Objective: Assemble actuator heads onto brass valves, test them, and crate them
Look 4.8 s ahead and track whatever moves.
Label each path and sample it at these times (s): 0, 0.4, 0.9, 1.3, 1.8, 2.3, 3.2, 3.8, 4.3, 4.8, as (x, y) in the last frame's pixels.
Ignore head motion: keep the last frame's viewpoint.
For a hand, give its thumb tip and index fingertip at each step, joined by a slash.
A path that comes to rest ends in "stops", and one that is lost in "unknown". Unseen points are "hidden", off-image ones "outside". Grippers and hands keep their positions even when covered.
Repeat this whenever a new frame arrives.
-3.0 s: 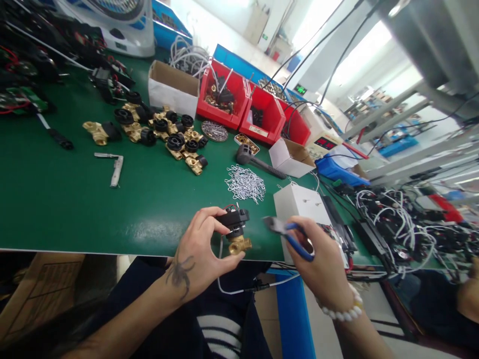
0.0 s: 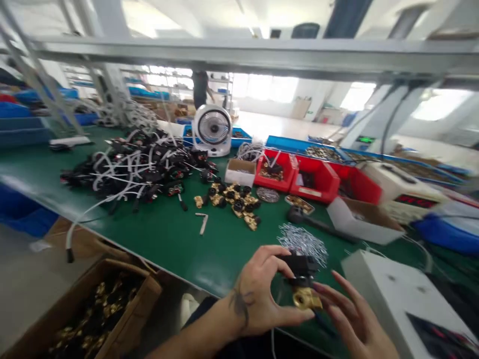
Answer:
brass valve with black actuator head: (302, 280) (362, 317) (332, 309) (352, 323) (353, 328) (355, 325) (344, 313) (344, 315) (344, 316) (332, 309)
left hand: (310, 321)/(292, 280) outside/(358, 312) (339, 285)/(329, 276) (348, 289)/(350, 290) (369, 324)/(348, 292) outside/(343, 289) (338, 286)/(337, 283) (333, 285)/(336, 284) (333, 285)/(339, 284) (308, 281)/(341, 291)

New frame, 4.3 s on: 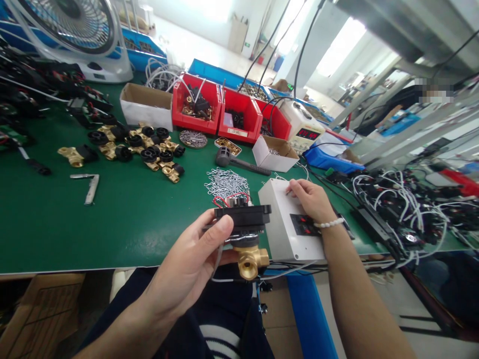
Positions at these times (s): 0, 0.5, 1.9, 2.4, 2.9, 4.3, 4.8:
brass valve with black actuator head: (245, 235) (240, 231) (242, 240) (240, 240) (238, 240) (234, 232) (187, 248)
left hand: (236, 212)/(246, 208) (222, 214)/(247, 214) (221, 214)/(254, 222) (222, 213)/(252, 225) (221, 211)/(251, 219) (214, 209)/(242, 214) (204, 225)/(231, 228)
right hand: (288, 178)/(287, 193) (288, 179)/(287, 191) (286, 184)/(285, 190) (286, 186)/(285, 190) (284, 186)/(284, 189) stops

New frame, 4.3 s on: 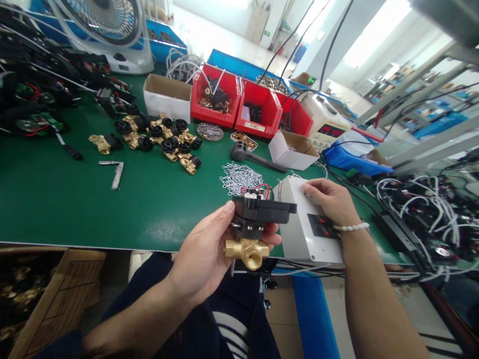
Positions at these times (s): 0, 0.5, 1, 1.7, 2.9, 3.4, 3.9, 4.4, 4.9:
brass valve with black actuator head: (254, 226) (214, 237) (224, 225) (266, 230) (267, 233) (268, 235) (266, 237) (264, 233) (272, 247)
left hand: (235, 203)/(264, 209) (232, 216)/(258, 221) (227, 199)/(257, 208) (269, 219)/(254, 200) (253, 203)/(269, 204) (260, 209)/(270, 208) (246, 204)/(272, 215) (240, 199)/(276, 212) (248, 207)/(282, 223)

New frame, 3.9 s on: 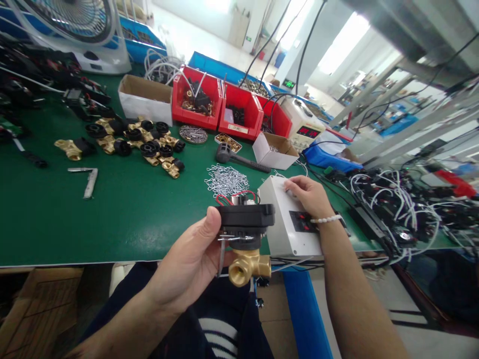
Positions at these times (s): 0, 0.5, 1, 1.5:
brass valve with black actuator head: (245, 236) (242, 233) (249, 246) (240, 231)
left hand: (224, 206)/(251, 215) (218, 201)/(254, 212) (224, 209)/(259, 222) (221, 200)/(237, 200)
right hand: (284, 181)/(286, 187) (286, 178)/(286, 189) (282, 185)/(282, 187) (304, 195)/(298, 188)

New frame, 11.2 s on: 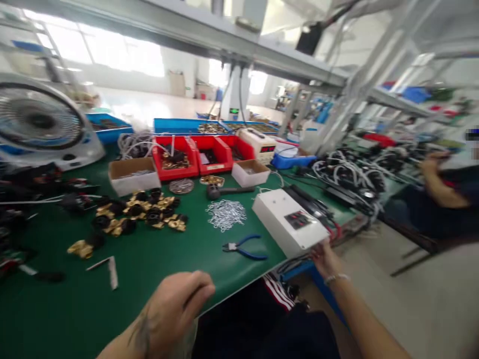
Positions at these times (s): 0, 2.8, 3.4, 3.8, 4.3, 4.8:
black actuator head with cable: hidden (371, 201) (390, 203) (437, 212) (427, 249) (354, 249)
right hand: (315, 231)/(311, 231) (378, 196)/(381, 196) (393, 195)/(393, 198) (451, 203)/(435, 214) (456, 238)/(415, 246) (353, 232)/(360, 262)

